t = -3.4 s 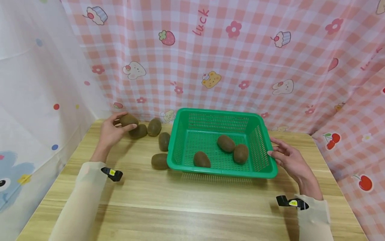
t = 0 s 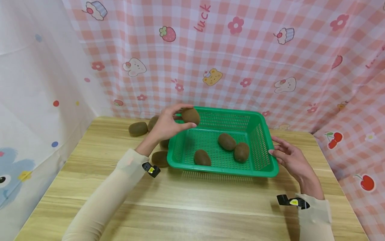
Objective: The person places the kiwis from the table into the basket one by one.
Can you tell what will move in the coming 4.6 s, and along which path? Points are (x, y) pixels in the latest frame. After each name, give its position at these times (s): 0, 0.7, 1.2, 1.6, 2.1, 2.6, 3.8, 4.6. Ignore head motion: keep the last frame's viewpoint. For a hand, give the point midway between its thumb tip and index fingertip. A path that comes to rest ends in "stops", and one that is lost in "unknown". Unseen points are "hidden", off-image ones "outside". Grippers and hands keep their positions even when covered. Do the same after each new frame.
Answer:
brown kiwi: (191, 116) (191, 145) stops
left hand: (194, 116) (185, 109) (173, 107) (163, 108) (151, 108) (142, 113) (141, 125) (140, 125)

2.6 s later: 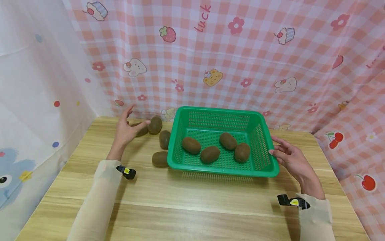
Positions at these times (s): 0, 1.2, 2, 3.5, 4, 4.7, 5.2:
brown kiwi: (139, 129) (138, 129) (138, 128) (150, 119) (159, 115) (169, 113) (177, 112)
left hand: (142, 113) (141, 126) (140, 125) (153, 117) (161, 114) (171, 112) (178, 111)

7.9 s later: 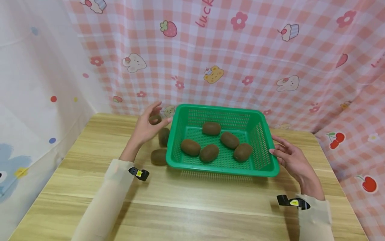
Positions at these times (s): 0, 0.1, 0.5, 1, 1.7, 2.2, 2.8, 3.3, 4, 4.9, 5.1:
brown kiwi: (159, 157) (159, 157) (159, 157) (159, 157) (159, 157) (159, 157) (158, 156) (157, 151) (153, 142) (155, 129) (157, 126)
left hand: (166, 111) (165, 112) (162, 121) (160, 135) (161, 145) (163, 153) (163, 153) (160, 148) (155, 139) (159, 126) (160, 123)

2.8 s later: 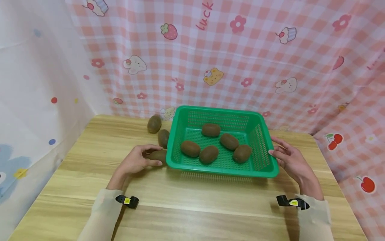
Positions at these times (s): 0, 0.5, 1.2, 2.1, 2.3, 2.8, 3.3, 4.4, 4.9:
brown kiwi: (158, 157) (157, 152) (153, 142) (155, 130) (157, 127) (164, 121) (173, 117) (187, 115) (208, 136)
left hand: (163, 154) (160, 149) (155, 140) (159, 127) (160, 124) (167, 119) (176, 116) (190, 115) (189, 114)

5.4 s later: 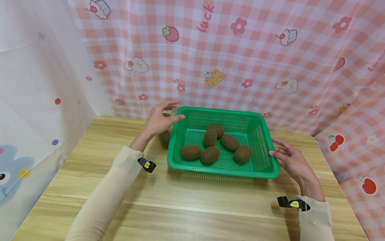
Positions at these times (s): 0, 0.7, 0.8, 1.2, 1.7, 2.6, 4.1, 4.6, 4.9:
brown kiwi: (165, 139) (165, 139) (165, 139) (165, 139) (165, 139) (164, 138) (160, 125) (165, 120) (168, 118)
left hand: (182, 109) (171, 115) (170, 116) (167, 122) (167, 128) (168, 137) (165, 123) (170, 118) (173, 117)

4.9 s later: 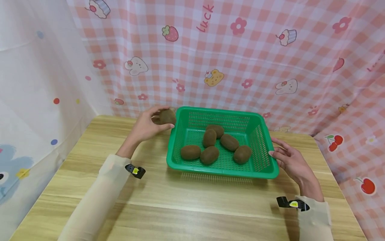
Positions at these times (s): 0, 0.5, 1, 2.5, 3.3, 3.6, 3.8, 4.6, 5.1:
brown kiwi: (168, 118) (176, 117) (185, 117) (196, 135) stops
left hand: (173, 117) (181, 116) (189, 116) (173, 107) (160, 111) (158, 113) (157, 115) (157, 122) (157, 122)

